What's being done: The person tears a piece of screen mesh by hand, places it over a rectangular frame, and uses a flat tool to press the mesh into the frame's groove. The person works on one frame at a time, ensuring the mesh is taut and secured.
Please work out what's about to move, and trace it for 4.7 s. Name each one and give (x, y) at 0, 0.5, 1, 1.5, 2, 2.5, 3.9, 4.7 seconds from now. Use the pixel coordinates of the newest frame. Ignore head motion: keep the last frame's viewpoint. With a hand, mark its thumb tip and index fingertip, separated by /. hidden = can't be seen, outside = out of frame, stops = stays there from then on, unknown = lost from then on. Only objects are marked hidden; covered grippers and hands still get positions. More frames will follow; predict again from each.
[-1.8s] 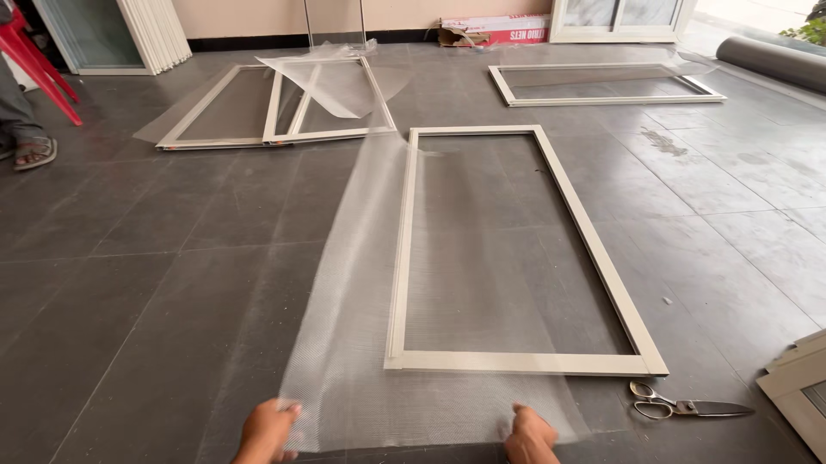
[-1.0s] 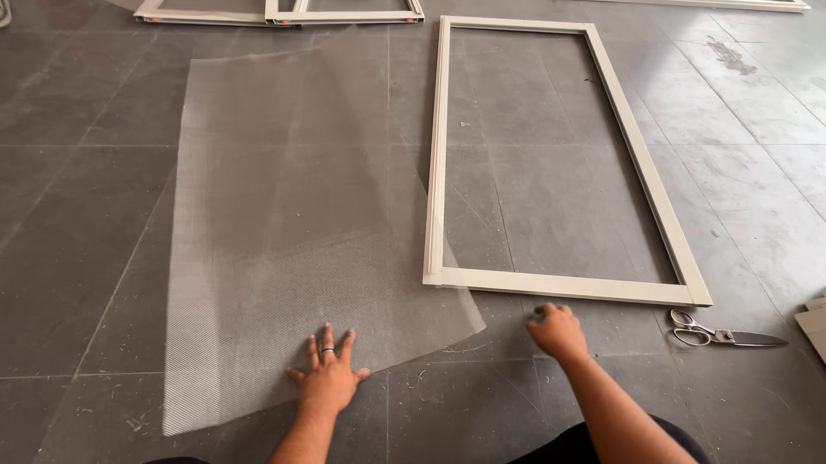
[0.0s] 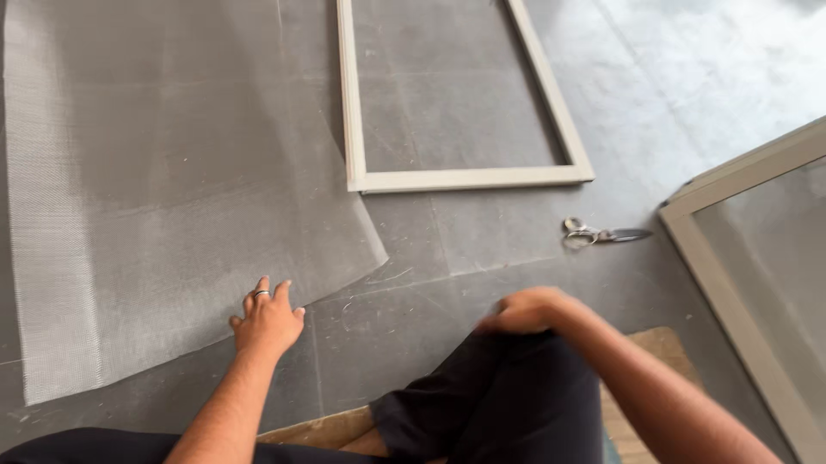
gray screen mesh sheet: (174, 161) (149, 159) (149, 159) (211, 123) (198, 134) (198, 145) (196, 156) (190, 150)
left hand: (301, 315)/(285, 283) (30, 379)/(20, 373) outside/(66, 463) (332, 324)/(319, 296) (360, 296)/(358, 277) (348, 293)/(360, 281) (353, 301)/(349, 288) (355, 291)/(345, 282)
right hand: (487, 330)/(503, 325) (458, 359)/(491, 331) (391, 220)/(396, 216) (396, 246)/(399, 240) (374, 271)/(383, 261) (383, 286)/(379, 278) (370, 286)/(367, 271) (370, 276)/(377, 276)

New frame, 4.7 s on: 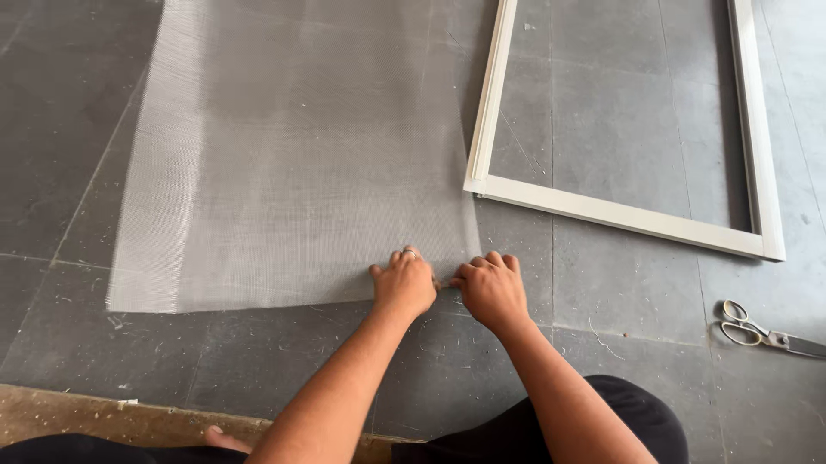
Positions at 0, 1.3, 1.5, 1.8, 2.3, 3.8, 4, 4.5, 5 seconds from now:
gray screen mesh sheet: (310, 110) (325, 102) (323, 107) (312, 107) (330, 105) (336, 108) (348, 107) (340, 112) (333, 112)
left hand: (434, 289)/(425, 275) (414, 294)/(410, 278) (413, 291)/(408, 280) (418, 280)/(403, 274) (405, 296)/(400, 286) (370, 323)/(365, 305) (365, 314)/(362, 304) (366, 300)/(359, 292) (352, 317)/(347, 306)
right hand: (455, 279)/(462, 280) (443, 289)/(443, 276) (430, 292)/(433, 282) (431, 282)/(435, 281) (424, 296)/(427, 286) (410, 306)/(415, 296) (387, 319)/(389, 304) (392, 290)/(399, 288) (372, 317)/(376, 306)

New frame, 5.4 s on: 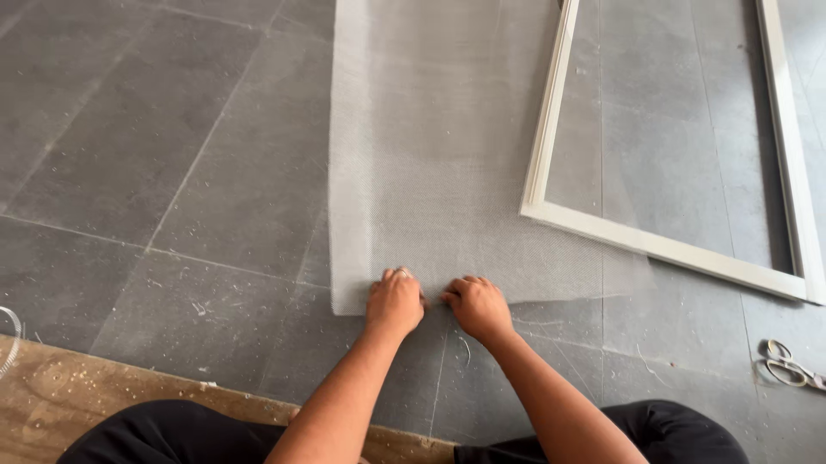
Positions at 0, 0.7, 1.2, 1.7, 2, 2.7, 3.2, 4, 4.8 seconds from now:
gray screen mesh sheet: (474, 122) (491, 118) (513, 106) (510, 109) (515, 107) (519, 114) (524, 110) (324, 139) (269, 145)
left hand: (422, 299)/(413, 291) (412, 292)/(407, 292) (415, 316)/(409, 291) (409, 296)/(401, 293) (395, 313)/(388, 303) (389, 305)/(380, 298) (391, 290)/(369, 277) (310, 314)/(315, 322) (421, 299)/(424, 310)
right hand: (445, 293)/(451, 293) (430, 297)/(435, 293) (455, 300)/(458, 294) (418, 298)/(423, 295) (428, 304)/(432, 296) (405, 304)/(411, 299) (403, 317)/(407, 314) (391, 350)/(384, 341) (478, 333)/(486, 314)

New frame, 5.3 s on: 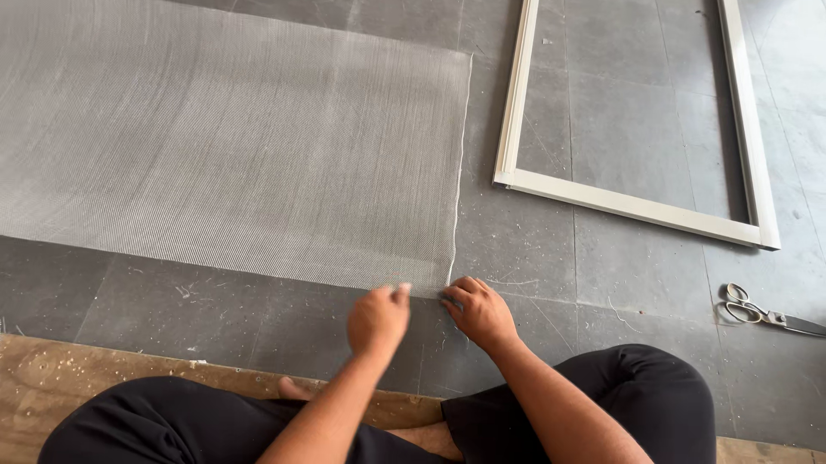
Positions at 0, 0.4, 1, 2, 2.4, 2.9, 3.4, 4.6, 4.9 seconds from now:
gray screen mesh sheet: (213, 135) (230, 135) (235, 135) (243, 135) (245, 135) (254, 139) (252, 138) (311, 134) (318, 140)
left hand: (407, 287)/(396, 304) (426, 299)/(434, 291) (431, 295)/(433, 293) (418, 298)/(423, 294) (426, 287)/(426, 282) (423, 305)/(422, 295) (419, 283)/(416, 276) (458, 298)/(459, 287) (453, 290)/(454, 287)
right hand: (445, 304)/(446, 294) (446, 305)/(455, 291) (453, 299)/(449, 293) (441, 305)/(446, 299) (446, 295)/(450, 296) (439, 308)/(444, 299) (434, 299)/(442, 296) (478, 301)/(479, 295) (474, 294)/(475, 292)

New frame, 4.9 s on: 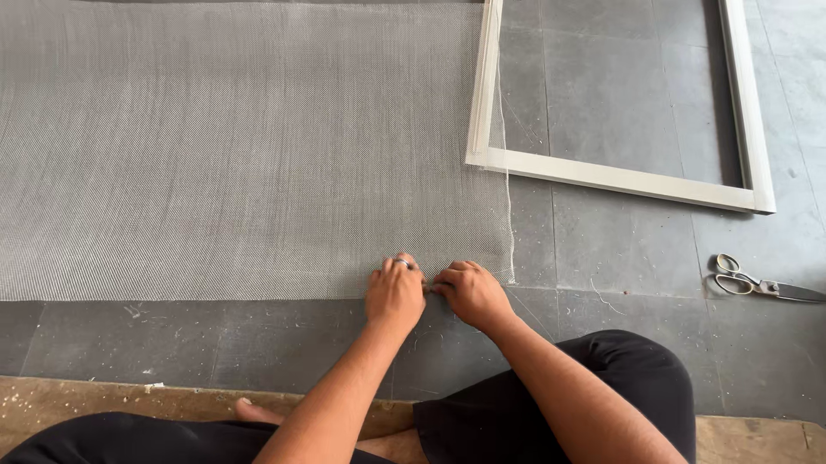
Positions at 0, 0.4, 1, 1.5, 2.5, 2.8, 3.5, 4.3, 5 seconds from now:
gray screen mesh sheet: (245, 139) (247, 140) (248, 137) (254, 141) (272, 134) (269, 128) (302, 138) (325, 129) (356, 138)
left hand: (416, 281)/(417, 277) (419, 300)/(418, 281) (413, 270)/(409, 270) (410, 291)/(413, 276) (405, 286)/(405, 277) (406, 262)/(402, 254) (413, 282)/(407, 280) (397, 282)/(395, 275) (415, 281)/(415, 277)
right hand: (437, 283)/(438, 280) (454, 281)/(458, 276) (436, 282)/(437, 280) (430, 294)/(434, 282) (428, 289)/(423, 279) (423, 275)/(428, 273) (426, 283)/(431, 281) (411, 286)/(414, 278) (431, 286)/(436, 279)

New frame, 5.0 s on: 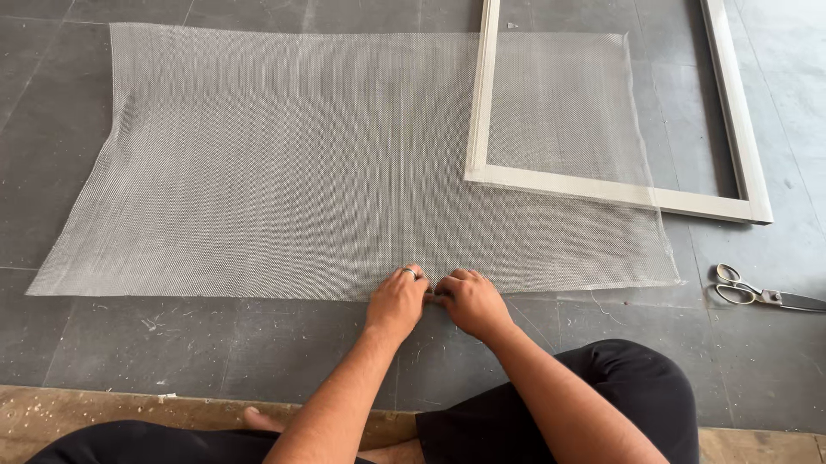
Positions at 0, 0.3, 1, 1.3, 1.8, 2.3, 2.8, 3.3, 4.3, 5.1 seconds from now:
gray screen mesh sheet: (370, 155) (366, 151) (383, 157) (392, 161) (414, 158) (429, 161) (429, 152) (437, 153) (459, 155) (461, 155)
left hand: (423, 292)/(423, 288) (424, 275)/(424, 276) (426, 284)/(421, 281) (428, 302)/(424, 285) (421, 303)/(416, 295) (435, 301)/(430, 286) (422, 295)/(420, 285) (425, 301)/(419, 285) (409, 305)/(405, 288) (411, 287)/(408, 281)
right hand: (439, 297)/(444, 291) (443, 288)/(444, 287) (439, 289)/(445, 287) (459, 284)/(461, 281) (439, 299)/(439, 293) (468, 288)/(469, 284) (444, 294)/(449, 288) (456, 283)/(462, 279) (453, 291)/(454, 285) (434, 287)/(437, 285)

